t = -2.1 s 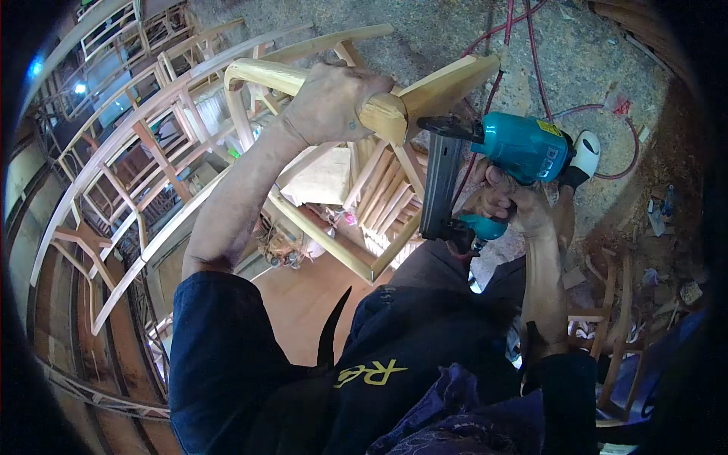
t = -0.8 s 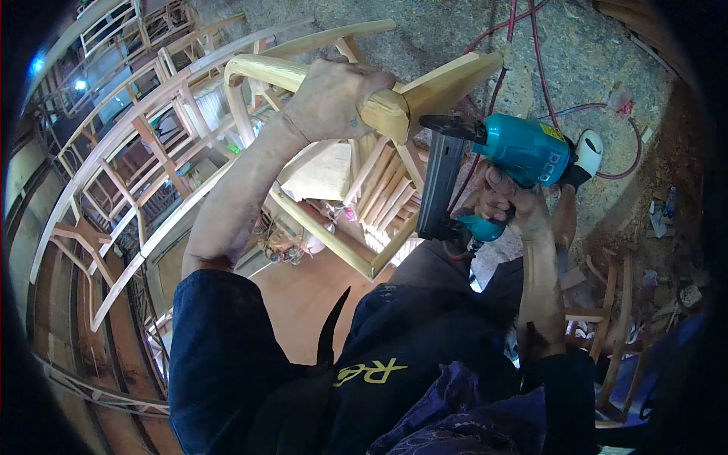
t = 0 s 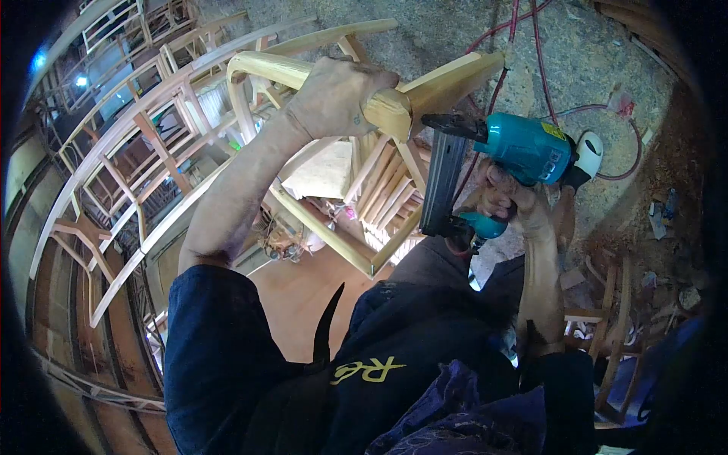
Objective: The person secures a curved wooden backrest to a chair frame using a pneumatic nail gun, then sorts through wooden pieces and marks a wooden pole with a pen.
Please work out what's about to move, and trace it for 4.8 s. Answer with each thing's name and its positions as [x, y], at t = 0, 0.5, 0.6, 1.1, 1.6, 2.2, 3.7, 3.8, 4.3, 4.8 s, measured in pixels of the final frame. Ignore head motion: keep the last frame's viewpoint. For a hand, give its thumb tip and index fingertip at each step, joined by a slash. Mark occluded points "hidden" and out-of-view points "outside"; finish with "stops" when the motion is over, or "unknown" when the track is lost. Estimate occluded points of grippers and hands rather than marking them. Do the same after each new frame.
teal pneumatic nail gun: [516, 148] [515, 147] [516, 148] [517, 149] [516, 173] [510, 172] [418, 172] [400, 167] [333, 164] [352, 148]
wooden chair frame with curved backrest: [364, 149] [364, 150] [365, 150] [364, 149] [366, 148] [365, 148] [305, 149] stops
left hand: [378, 118]/[391, 87] [374, 117]/[392, 85] [373, 116]/[393, 84] [376, 119]/[392, 85] [377, 120]/[395, 88] [376, 121]/[393, 88] [370, 118]/[380, 97] [371, 118]/[382, 96] [379, 114]/[386, 98] [383, 112]/[393, 98]
right hand: [495, 177]/[486, 176] [494, 176]/[486, 173] [495, 175]/[487, 175] [494, 171]/[483, 174] [495, 197]/[479, 194] [484, 192]/[471, 196] [417, 225]/[438, 185] [400, 219]/[422, 174] [343, 208]/[356, 166] [359, 199]/[373, 155]

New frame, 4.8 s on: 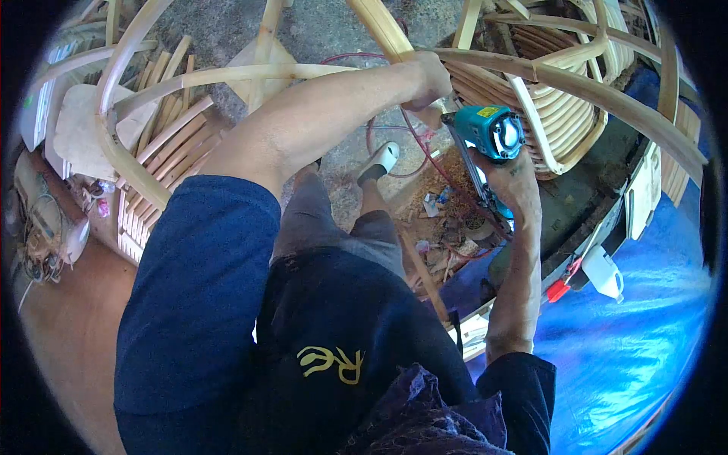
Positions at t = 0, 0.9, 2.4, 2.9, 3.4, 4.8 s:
teal pneumatic nail gun: [487, 132] [477, 143] [473, 149] [474, 139] [477, 138] [468, 156]
left hand: [408, 97]/[418, 93] [416, 113]/[427, 111] [404, 98]/[415, 94] [408, 102]/[420, 96] [362, 140]/[387, 91] [280, 226]/[251, 223]
right hand: [474, 154]/[483, 137] [478, 170]/[482, 164] [462, 168]/[471, 166] [462, 160]/[472, 141] [465, 157]/[472, 148] [454, 171]/[460, 147]

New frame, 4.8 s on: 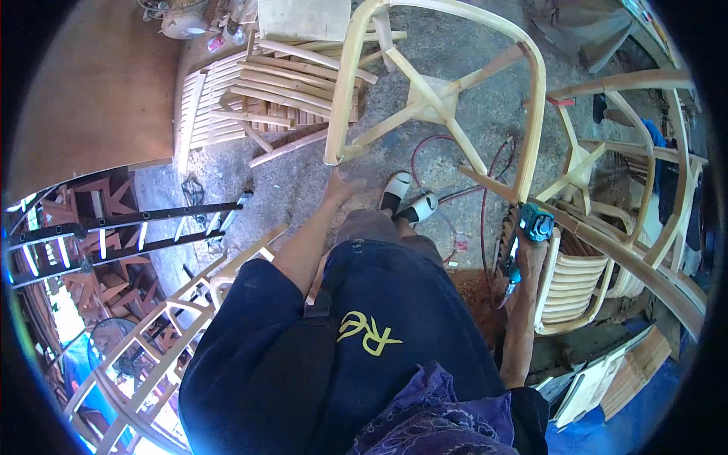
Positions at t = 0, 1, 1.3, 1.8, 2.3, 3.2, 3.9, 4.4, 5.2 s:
teal pneumatic nail gun: [532, 225] [523, 268] [540, 265] [558, 262] [561, 257] [553, 252] [554, 245] [557, 222] [550, 195]
wooden chair frame with curved backrest: [432, 99] [432, 99] [432, 99] [433, 100] [431, 101] [401, 115] [383, 151] [380, 156] [392, 154]
left hand: [362, 183]/[340, 162] [450, 198]/[448, 204] [495, 197]/[493, 209] [500, 187]/[506, 190] [497, 183]/[503, 184] [405, 217]/[411, 223] [361, 263]/[364, 267] [352, 268]/[356, 274] [490, 166]/[469, 165]
right hand: [522, 227]/[530, 219] [512, 271]/[518, 272] [534, 274]/[536, 273] [550, 273]/[551, 273] [553, 269]/[554, 271] [546, 265]/[549, 263] [547, 260]/[550, 257] [552, 235]/[554, 233] [539, 202]/[542, 192]

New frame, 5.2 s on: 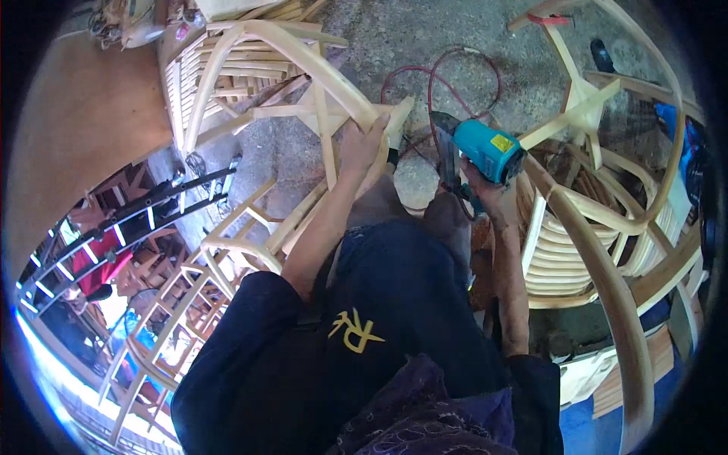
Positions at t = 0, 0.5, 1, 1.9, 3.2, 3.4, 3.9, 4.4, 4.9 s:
teal pneumatic nail gun: [483, 151] [451, 143] [446, 142] [435, 147] [440, 143] [442, 146] [438, 150] stops
wooden chair frame with curved backrest: [321, 110] [334, 103] [333, 102] [337, 100] [344, 103] stops
left hand: [385, 118]/[370, 118] [383, 146]/[373, 147] [385, 109]/[368, 106] [386, 113]/[370, 104] [396, 146]/[373, 135] [388, 141]/[368, 143] [379, 112]/[379, 127] [376, 127]/[370, 141] [377, 122]/[368, 138]
right hand: [460, 162]/[474, 146] [443, 162]/[446, 152] [437, 161]/[439, 158] [426, 163]/[430, 165] [431, 159]/[433, 153] [433, 163]/[435, 159] [429, 164]/[427, 165] [428, 167]/[432, 165] [429, 164]/[431, 170]

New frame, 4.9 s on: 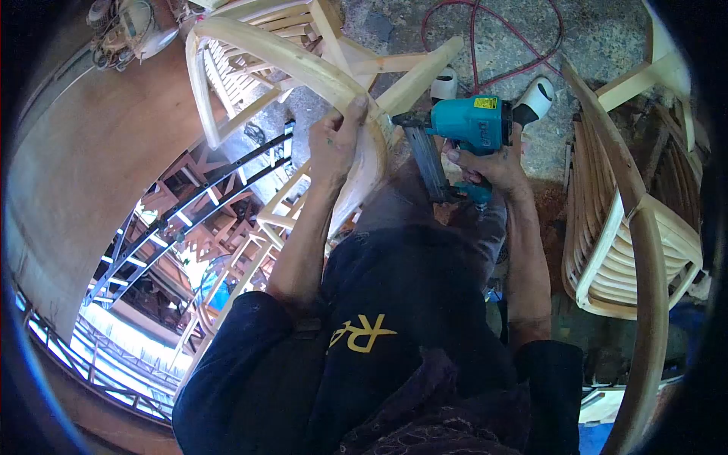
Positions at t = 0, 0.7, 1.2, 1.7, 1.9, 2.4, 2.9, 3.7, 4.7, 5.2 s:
teal pneumatic nail gun: [465, 126] [471, 129] [467, 129] [467, 128] [467, 127] [466, 123] [465, 120] [468, 134] [464, 132] [505, 94]
wooden chair frame with curved backrest: [344, 71] [343, 69] [344, 69] [344, 70] [345, 70] [344, 71] [344, 70] [345, 70] [336, 72] [303, 92]
left hand: [361, 101]/[363, 119] [366, 83]/[369, 92] [364, 86]/[369, 86] [380, 93]/[369, 91] [365, 84]/[367, 90] [366, 83]/[369, 92] [365, 85]/[369, 91] [366, 83]/[371, 90] [364, 83]/[368, 92] [370, 85]/[371, 86]
right hand: [449, 151]/[458, 155] [455, 158]/[456, 148] [451, 154]/[454, 148] [447, 152]/[452, 151] [447, 148]/[452, 150] [447, 152]/[454, 147] [449, 151]/[457, 144] [445, 162]/[454, 159] [446, 164]/[451, 157] [473, 122]/[478, 117]

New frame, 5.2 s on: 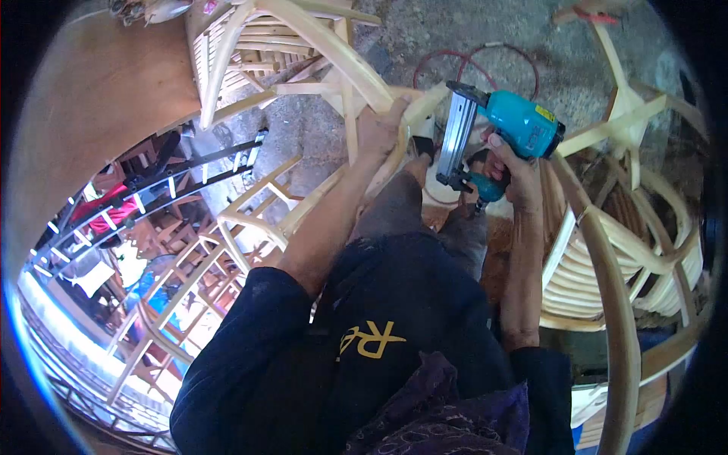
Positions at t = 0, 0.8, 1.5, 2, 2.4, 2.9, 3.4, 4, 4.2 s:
teal pneumatic nail gun: [512, 125] [460, 124] outside outside outside outside outside outside outside
wooden chair frame with curved backrest: [345, 91] [311, 102] [272, 99] [291, 70] [281, 78] [283, 99] [284, 61] [242, 35] [240, 37]
left hand: [406, 101]/[399, 103] [410, 159]/[379, 122] [259, 44]/[258, 53] [350, 42]/[318, 42] [337, 54]/[305, 54] [348, 51]/[314, 49] [352, 41]/[320, 52] [232, 16]/[257, 22] [233, 8]/[256, 22]
right hand: [491, 138]/[490, 138] [434, 140]/[440, 135] outside outside outside outside outside outside outside

